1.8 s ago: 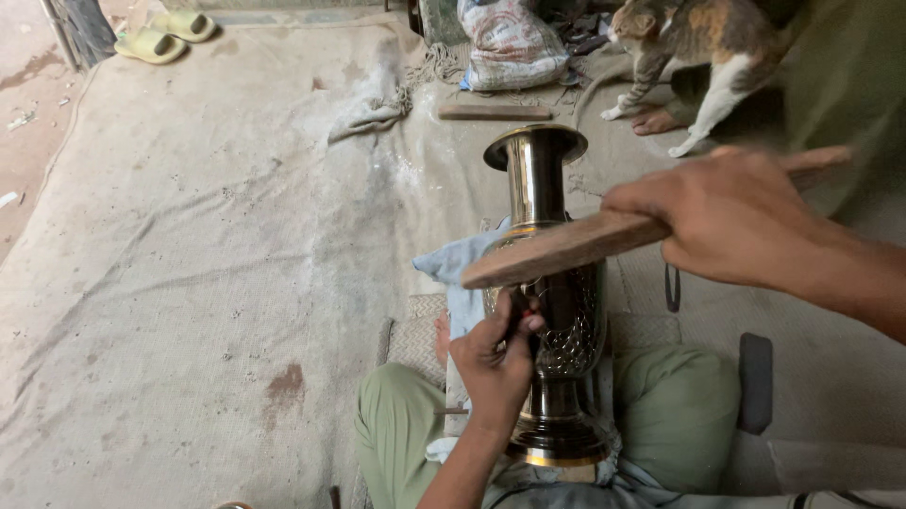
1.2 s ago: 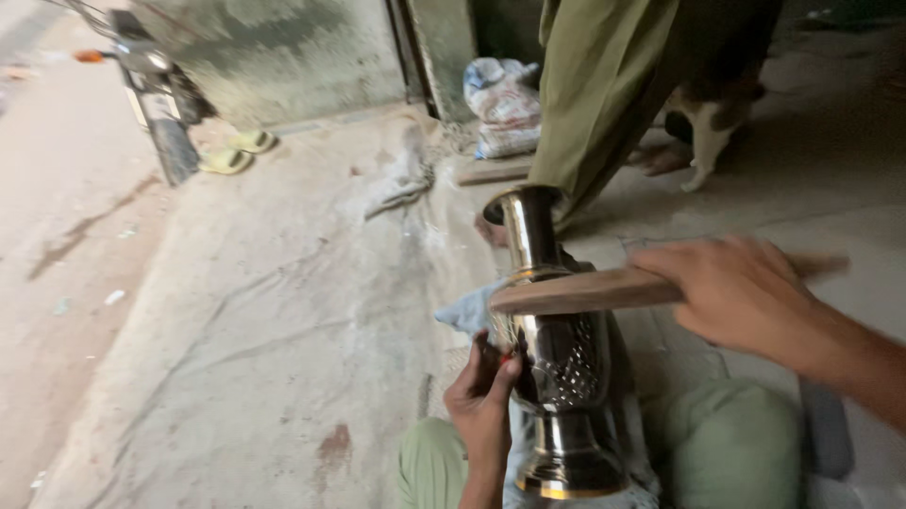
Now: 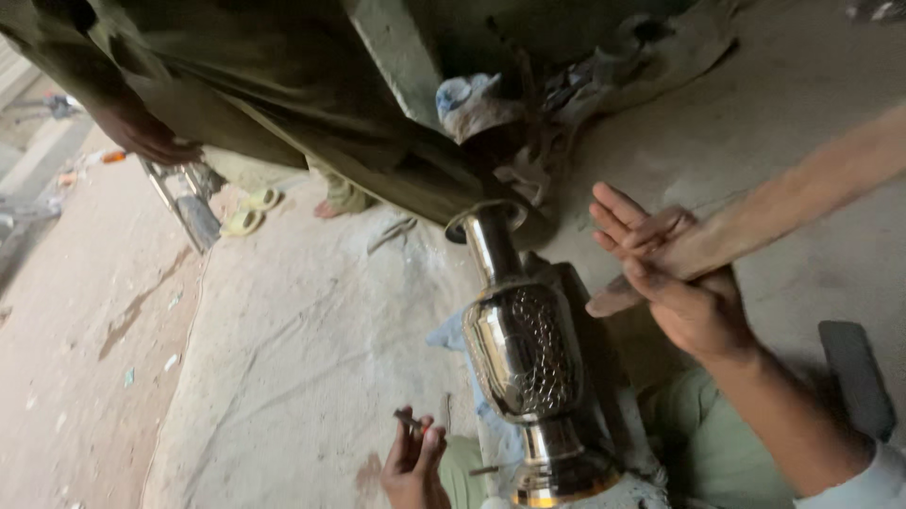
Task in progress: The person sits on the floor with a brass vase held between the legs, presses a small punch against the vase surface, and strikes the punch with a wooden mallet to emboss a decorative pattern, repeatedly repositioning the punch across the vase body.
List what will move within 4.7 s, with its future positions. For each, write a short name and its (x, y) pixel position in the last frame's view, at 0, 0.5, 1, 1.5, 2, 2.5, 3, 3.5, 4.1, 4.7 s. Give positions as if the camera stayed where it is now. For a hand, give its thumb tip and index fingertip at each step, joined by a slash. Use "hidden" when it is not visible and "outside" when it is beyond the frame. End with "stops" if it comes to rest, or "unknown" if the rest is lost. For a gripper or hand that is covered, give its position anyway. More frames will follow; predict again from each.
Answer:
wooden mallet stick: (757, 219) (762, 365) (750, 312) (672, 306) (546, 239) (576, 243) (655, 304) (665, 370) (665, 344) (631, 257)
small metal punch: (412, 423) (428, 386) (422, 395) (475, 332) (474, 341) (486, 342) (534, 332) (553, 353) (510, 317) (518, 321)
left hand: (433, 433)/(411, 412) (433, 401)/(431, 374) (432, 409)/(423, 387) (494, 341)/(460, 311) (494, 346)/(457, 323) (499, 348)/(474, 322) (529, 345)/(535, 320) (514, 364)/(558, 343) (517, 340)/(514, 294) (520, 340)/(520, 303)
right hand: (640, 274)/(637, 251) (698, 434)/(669, 413) (710, 304)/(716, 280) (656, 365)/(687, 316) (575, 254)/(535, 241) (594, 254)/(550, 236) (669, 328)/(641, 292) (668, 373)/(671, 368) (660, 377)/(666, 346) (623, 320)/(619, 278)

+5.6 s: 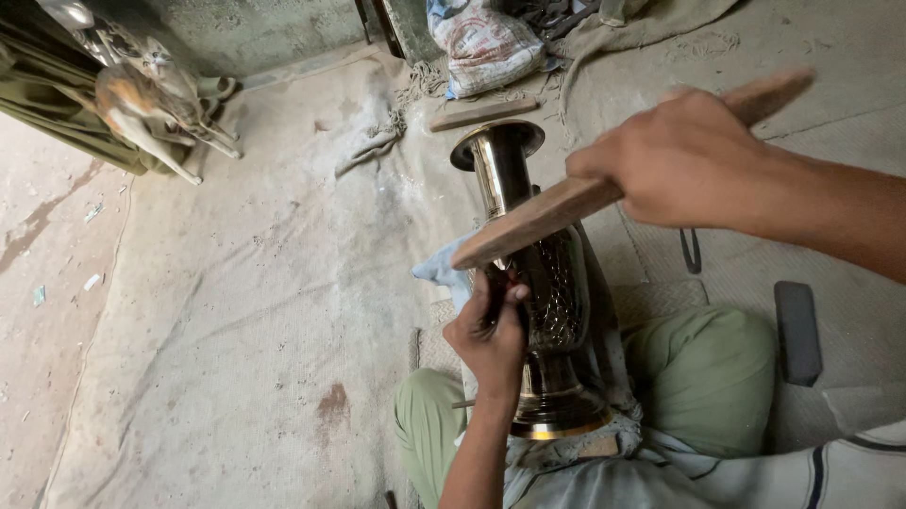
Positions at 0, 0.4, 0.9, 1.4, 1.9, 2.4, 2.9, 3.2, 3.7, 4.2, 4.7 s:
wooden mallet stick: (623, 177) (642, 167) (535, 147) (649, 192) (694, 185) (651, 245) (641, 237) (628, 148) (560, 93) (671, 128) (647, 240)
small metal punch: (498, 280) (490, 253) (493, 260) (530, 242) (567, 253) (555, 245) (546, 249) (520, 246) (488, 268) (495, 266) (548, 252)
left hand: (514, 286)/(491, 260) (512, 265)/(475, 235) (511, 264)/(481, 239) (542, 259)/(537, 226) (558, 264)/(573, 238) (550, 267)/(564, 225) (540, 268)/(558, 230) (526, 264)/(524, 228) (500, 273)/(469, 251) (508, 272)/(478, 247) (540, 278)/(554, 233)
right hand: (617, 186)/(574, 164) (643, 170)/(602, 163) (591, 157)/(533, 153) (661, 205)/(627, 169) (670, 252)/(671, 217) (670, 264)/(658, 236) (655, 256)/(654, 218) (628, 226)/(617, 182) (563, 143)/(544, 106) (663, 152)/(610, 141) (667, 270)/(660, 223)

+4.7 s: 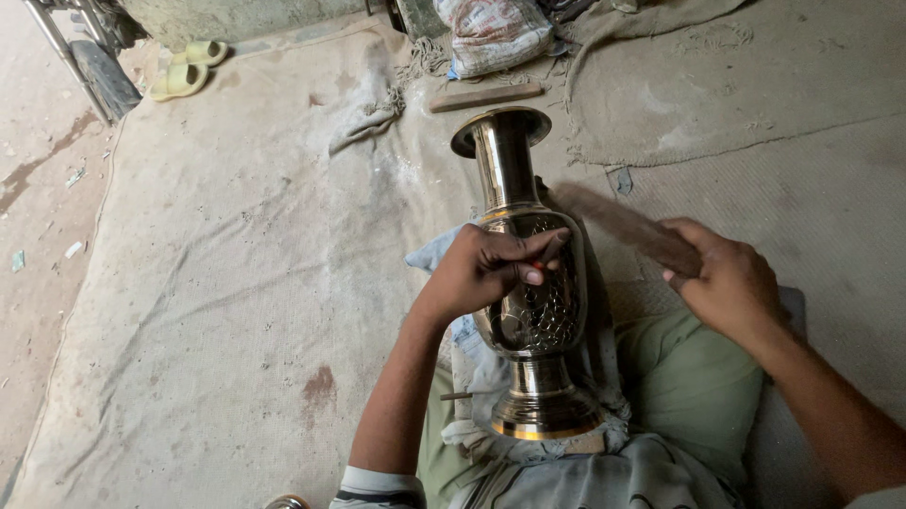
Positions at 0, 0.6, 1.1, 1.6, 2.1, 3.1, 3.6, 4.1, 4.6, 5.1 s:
wooden mallet stick: (651, 240) (618, 194) (562, 179) (639, 157) (631, 157) (748, 56) (734, 191) (757, 307) (730, 383) (707, 443)
small metal punch: (551, 250) (517, 249) (477, 280) (496, 261) (510, 259) (540, 242) (580, 253) (596, 289) (368, 349) (399, 341)
left hand: (540, 277)/(558, 230) (518, 270)/(522, 242) (495, 280)/(467, 253) (513, 269)/(480, 241) (525, 263)/(490, 236) (549, 256)/(551, 223) (564, 272)/(588, 238) (567, 300)/(598, 288) (389, 343)/(369, 314) (428, 336)/(410, 302)
right hand: (669, 273)/(666, 224) (640, 233)/(620, 196) (592, 181)/(534, 165) (634, 168)/(613, 153) (625, 172)/(575, 158) (684, 165)/(665, 115) (678, 258)/(684, 234) (689, 320)/(692, 303) (674, 462)/(684, 424) (676, 474)/(682, 437)

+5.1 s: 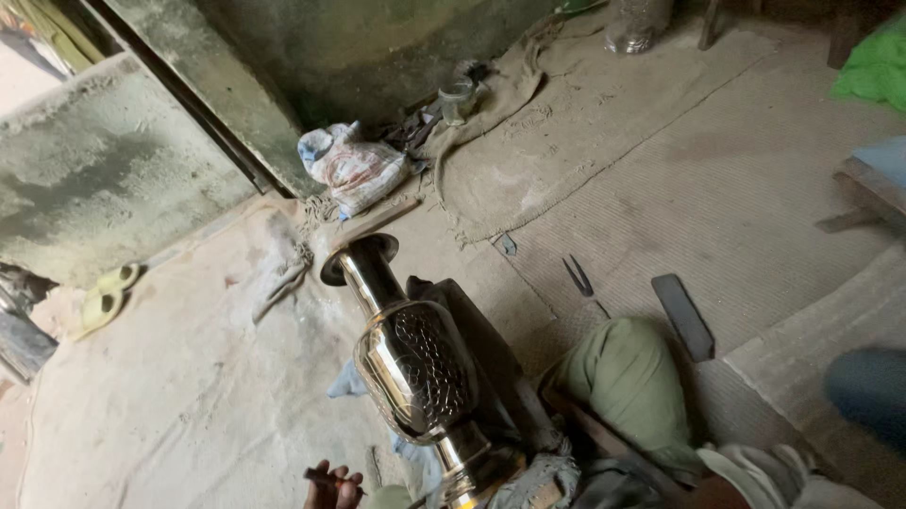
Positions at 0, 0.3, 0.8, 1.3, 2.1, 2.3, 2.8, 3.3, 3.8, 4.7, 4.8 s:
wooden mallet stick: (609, 441) (609, 441) (609, 441) (592, 434) (523, 262) (466, 237) (398, 163) (431, 199) (426, 183) (446, 205) (453, 227)
small metal punch: (326, 478) (312, 498) (325, 492) (314, 396) (393, 267) (393, 265) (378, 269) (384, 268) (396, 263) stops
left hand: (353, 460)/(327, 434) (332, 483)/(307, 461) (343, 497)/(322, 481) (329, 410)/(313, 387) (390, 286)/(397, 264) (392, 283)/(401, 263) (386, 285)/(389, 273) (391, 288)/(394, 273) (398, 279)/(402, 257) (397, 291)/(410, 266) (393, 289)/(402, 263)
right hand: (633, 489)/(628, 450) (624, 475)/(619, 437) (609, 457)/(606, 422) (600, 455)/(603, 421) (543, 331)/(543, 311) (523, 292)/(524, 275) (444, 246)/(431, 234) (486, 245)/(463, 238) (469, 259)/(468, 244) (489, 284)/(497, 277) (497, 286)/(504, 271)

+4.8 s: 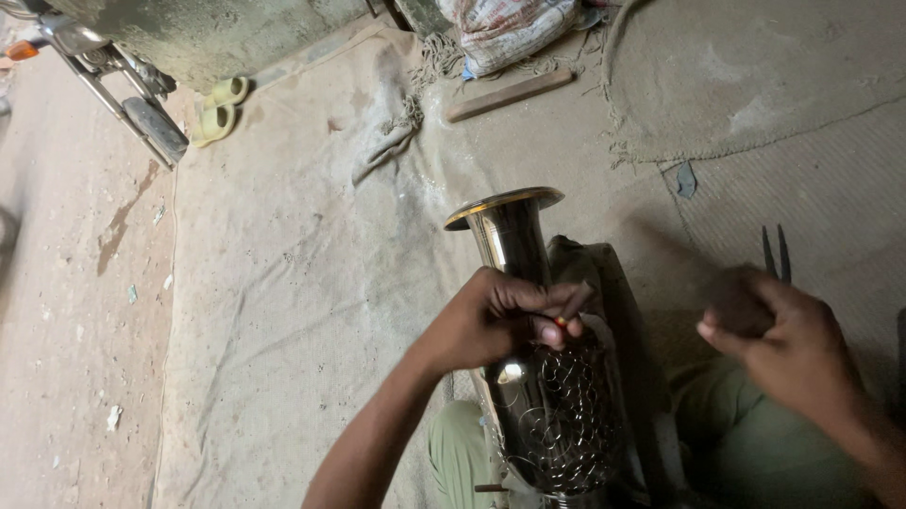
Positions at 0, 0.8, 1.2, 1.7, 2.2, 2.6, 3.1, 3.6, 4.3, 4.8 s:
wooden mallet stick: (715, 287) (684, 255) (683, 242) (722, 344) (716, 282) (662, 257) (693, 253) (695, 250) (723, 352) (677, 244)
small metal punch: (573, 305) (538, 300) (563, 302) (597, 346) (552, 318) (535, 318) (533, 315) (562, 332) (583, 364) (512, 354)
left hand: (559, 335)/(585, 296) (547, 338)/(541, 290) (565, 338)/(572, 285) (564, 368)/(607, 340) (550, 348)/(561, 308) (541, 354)/(545, 312) (542, 351)/(529, 302) (563, 363)/(574, 316) (550, 383)/(587, 360) (523, 377)/(513, 337)
right hand: (701, 327)/(722, 304) (715, 273)/(663, 242) (678, 306)/(672, 275) (710, 371)/(732, 340) (719, 329)/(718, 284) (708, 283)/(659, 250) (739, 282)/(684, 228) (691, 308)/(690, 270) (726, 381)/(753, 343) (711, 286)/(675, 225)

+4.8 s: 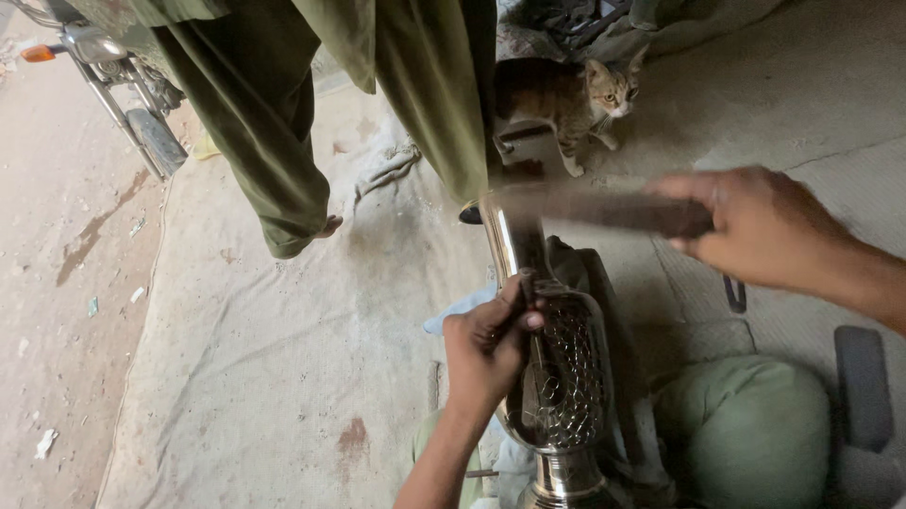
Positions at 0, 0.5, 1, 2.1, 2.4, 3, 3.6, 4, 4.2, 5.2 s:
wooden mallet stick: (658, 215) (645, 219) (662, 206) (664, 253) (620, 222) (717, 256) (722, 229) (668, 300) (679, 192) (652, 240)
small metal punch: (528, 293) (507, 321) (541, 289) (540, 305) (518, 320) (536, 306) (575, 311) (573, 321) (551, 319) (547, 313)
left hand: (536, 313)/(530, 278) (521, 326)/(488, 299) (553, 309)/(540, 264) (526, 333)/(537, 289) (527, 334)/(509, 302) (538, 335)/(533, 287) (558, 327)/(581, 290) (568, 328)/(583, 301) (552, 337)/(556, 303) (555, 337)/(543, 295)
right hand: (685, 245)/(656, 201) (671, 218)/(630, 214) (673, 255)/(656, 209) (679, 276)/(650, 226) (665, 237)/(607, 214) (711, 267)/(660, 229) (695, 305)/(704, 279) (686, 317)/(687, 294) (677, 281)/(675, 243) (686, 287)/(659, 251)

